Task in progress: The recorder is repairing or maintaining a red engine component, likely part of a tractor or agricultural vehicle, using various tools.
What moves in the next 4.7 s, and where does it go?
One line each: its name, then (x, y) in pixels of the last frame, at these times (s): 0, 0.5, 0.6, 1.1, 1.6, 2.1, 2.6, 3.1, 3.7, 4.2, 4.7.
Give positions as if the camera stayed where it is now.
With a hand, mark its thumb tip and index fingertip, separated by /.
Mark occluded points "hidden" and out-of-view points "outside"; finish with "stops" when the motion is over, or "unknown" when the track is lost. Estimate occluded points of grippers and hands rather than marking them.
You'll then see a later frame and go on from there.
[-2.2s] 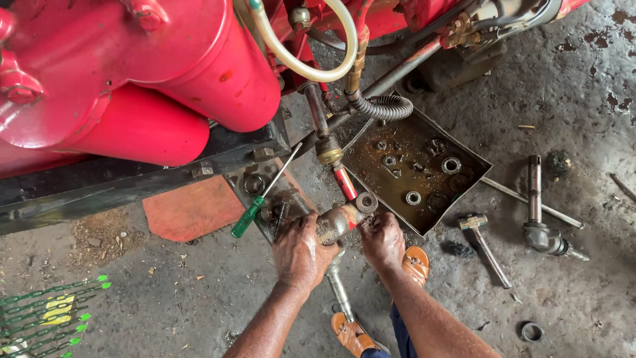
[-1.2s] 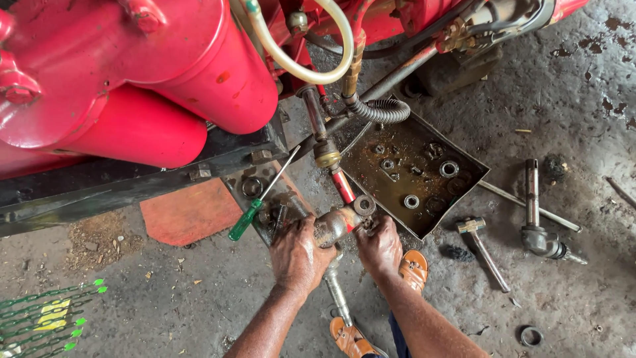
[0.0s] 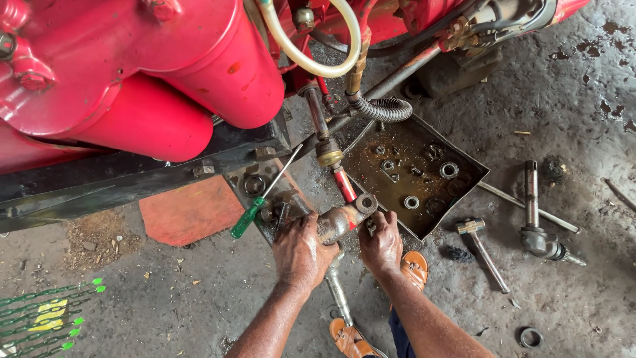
right hand: (363, 224)/(371, 217) (362, 225)/(379, 217) (363, 223)/(373, 225) (362, 224)/(375, 211) (363, 224)/(372, 220) (363, 228)/(379, 210) (366, 221)/(373, 221) (363, 228)/(381, 212) (364, 225)/(380, 211) (365, 221)/(374, 219) (381, 234)/(377, 235)

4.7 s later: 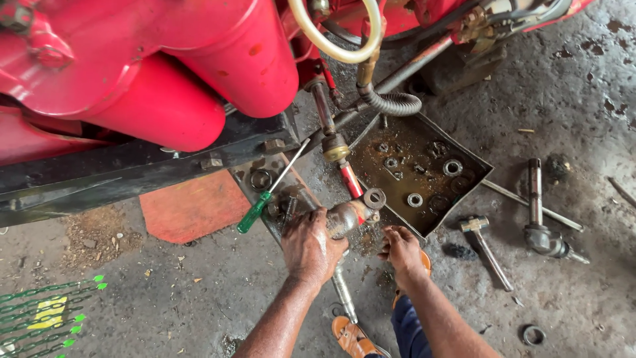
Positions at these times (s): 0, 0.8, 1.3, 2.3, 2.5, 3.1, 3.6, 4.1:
right hand: (387, 231)/(383, 232) (390, 247)/(385, 240) (392, 239)/(387, 234) (381, 205)/(377, 202) (376, 198)/(370, 200) (372, 191)/(363, 195) (373, 192)/(368, 195) (364, 220)/(363, 204)

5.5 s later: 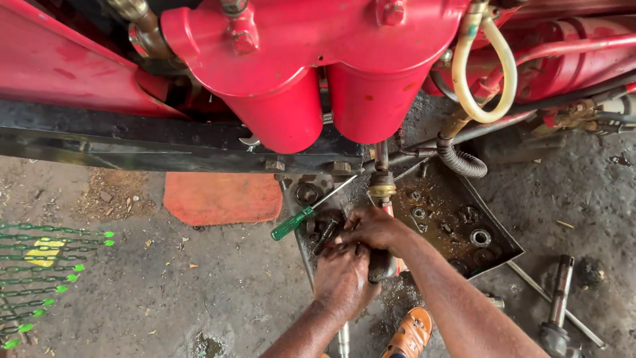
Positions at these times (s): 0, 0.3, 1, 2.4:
left hand: (371, 279)/(363, 257) (373, 287)/(362, 255) (367, 282)/(359, 244) (356, 271)/(352, 234)
right hand: (342, 241)/(349, 233) (353, 237)/(352, 232) (404, 240)/(395, 240) (389, 228)/(376, 228)

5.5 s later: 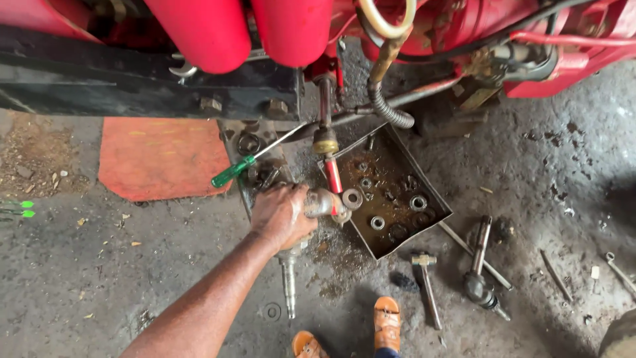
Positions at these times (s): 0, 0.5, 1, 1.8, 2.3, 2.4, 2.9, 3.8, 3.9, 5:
left hand: (308, 222)/(305, 191) (308, 226)/(304, 191) (312, 224)/(304, 190) (320, 226)/(313, 190) (322, 227)/(313, 193) stops

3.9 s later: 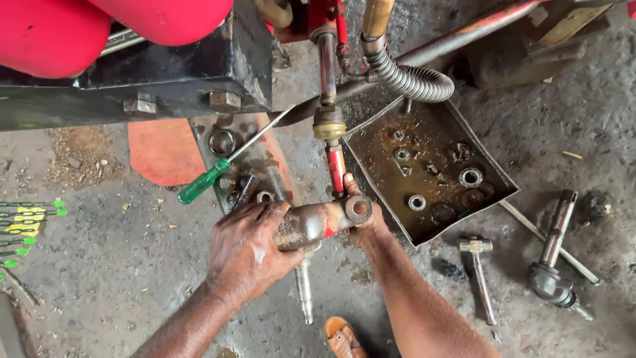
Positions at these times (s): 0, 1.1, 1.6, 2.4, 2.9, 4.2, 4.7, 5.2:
small sledge hammer: (480, 271) (480, 271) (480, 271) (480, 271) (480, 271) (475, 273) (472, 256) (519, 294)
right hand: (349, 178)/(337, 191) (335, 216)/(331, 193) (337, 224)/(328, 209) (328, 199)/(333, 201) (362, 202)/(361, 207) (465, 291)/(473, 282) (474, 262)/(468, 257) (526, 313)/(530, 292)

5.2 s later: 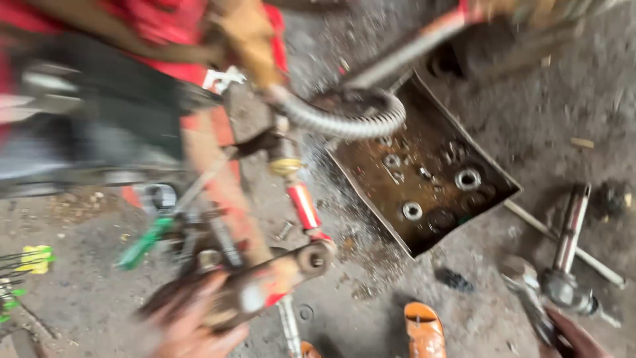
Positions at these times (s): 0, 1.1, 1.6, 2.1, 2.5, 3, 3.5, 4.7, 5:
small sledge hammer: (537, 308) (403, 149) hidden hidden hidden outside outside outside outside
right hand: (546, 335)/(548, 309) (603, 265)/(610, 170) unknown

